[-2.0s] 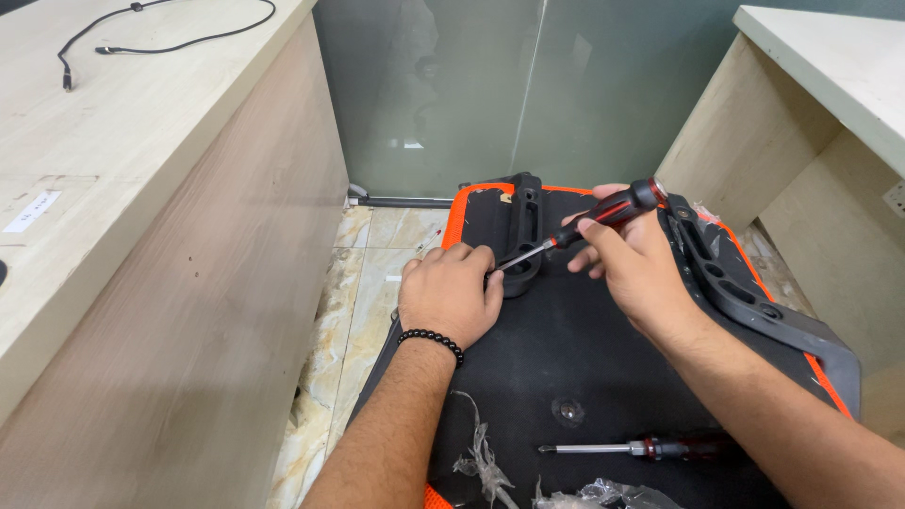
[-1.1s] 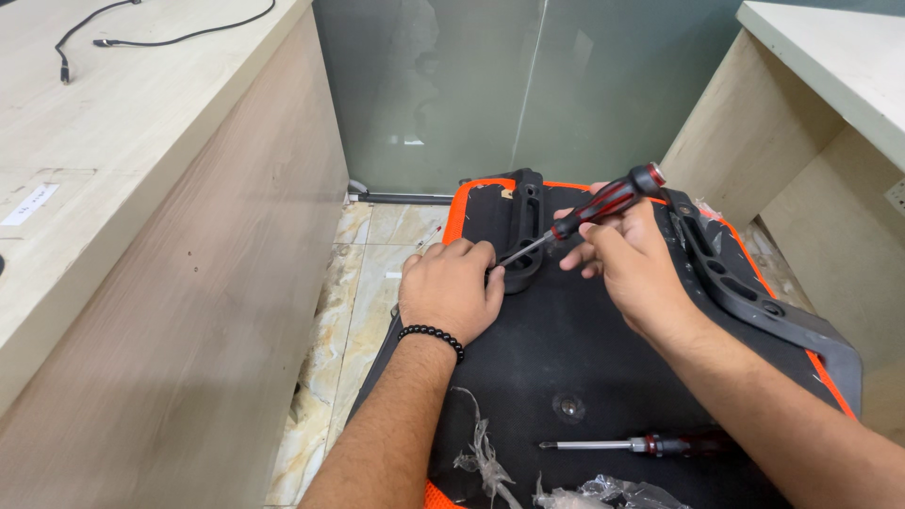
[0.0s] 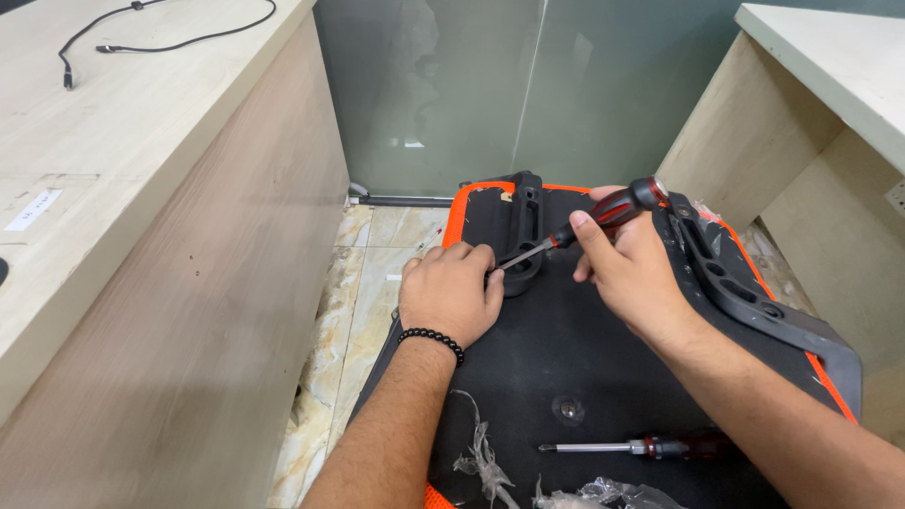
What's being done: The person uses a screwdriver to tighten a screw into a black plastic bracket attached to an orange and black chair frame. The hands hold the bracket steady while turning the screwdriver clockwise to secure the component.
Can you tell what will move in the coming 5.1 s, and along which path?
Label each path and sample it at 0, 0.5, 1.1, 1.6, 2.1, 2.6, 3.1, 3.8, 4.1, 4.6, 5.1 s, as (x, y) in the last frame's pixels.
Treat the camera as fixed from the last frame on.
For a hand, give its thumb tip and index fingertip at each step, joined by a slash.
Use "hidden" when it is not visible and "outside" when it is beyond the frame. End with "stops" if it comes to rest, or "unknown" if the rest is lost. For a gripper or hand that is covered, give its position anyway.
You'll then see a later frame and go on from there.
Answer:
red and black screwdriver: (583, 226) (581, 227) (579, 225) (576, 222) (577, 222) (584, 226) (583, 226) (580, 226) (560, 205) (571, 216) (572, 217)
left hand: (496, 275)/(483, 271) (497, 275)/(483, 272) (496, 276)/(482, 272) (496, 275)/(482, 273) (497, 275)/(484, 272) (498, 274)/(484, 272) (501, 275)/(488, 270) (499, 277)/(486, 272) (500, 279)/(486, 271) (498, 279)/(484, 271) (497, 301)/(484, 273)
right hand: (581, 220)/(593, 200) (582, 223)/(593, 204) (592, 225)/(594, 190) (580, 224)/(592, 191) (583, 228)/(590, 197) (585, 234)/(586, 203) (581, 227)/(585, 204) (581, 238)/(583, 204) (580, 197)/(572, 169) (579, 215)/(583, 181) (582, 222)/(586, 182)

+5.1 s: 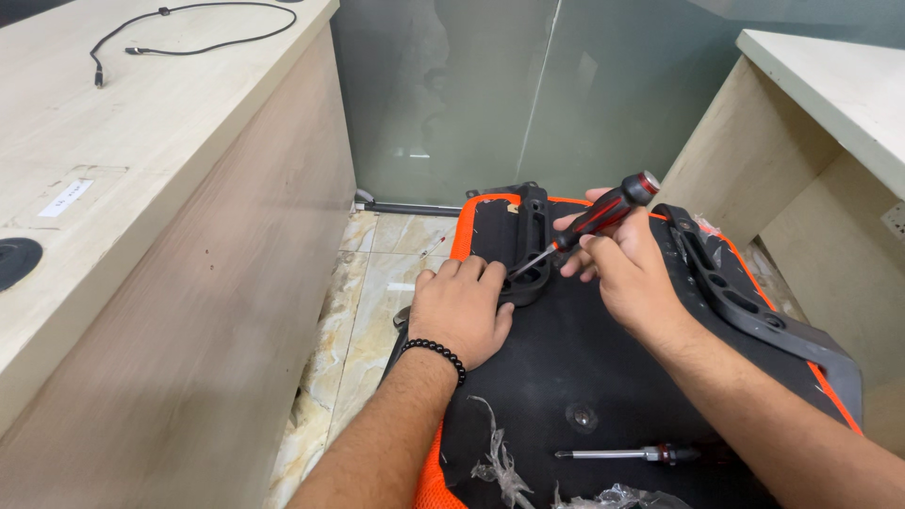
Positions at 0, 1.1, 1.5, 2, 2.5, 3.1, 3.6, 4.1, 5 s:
left hand: (506, 309)/(493, 281) (516, 290)/(501, 274) stops

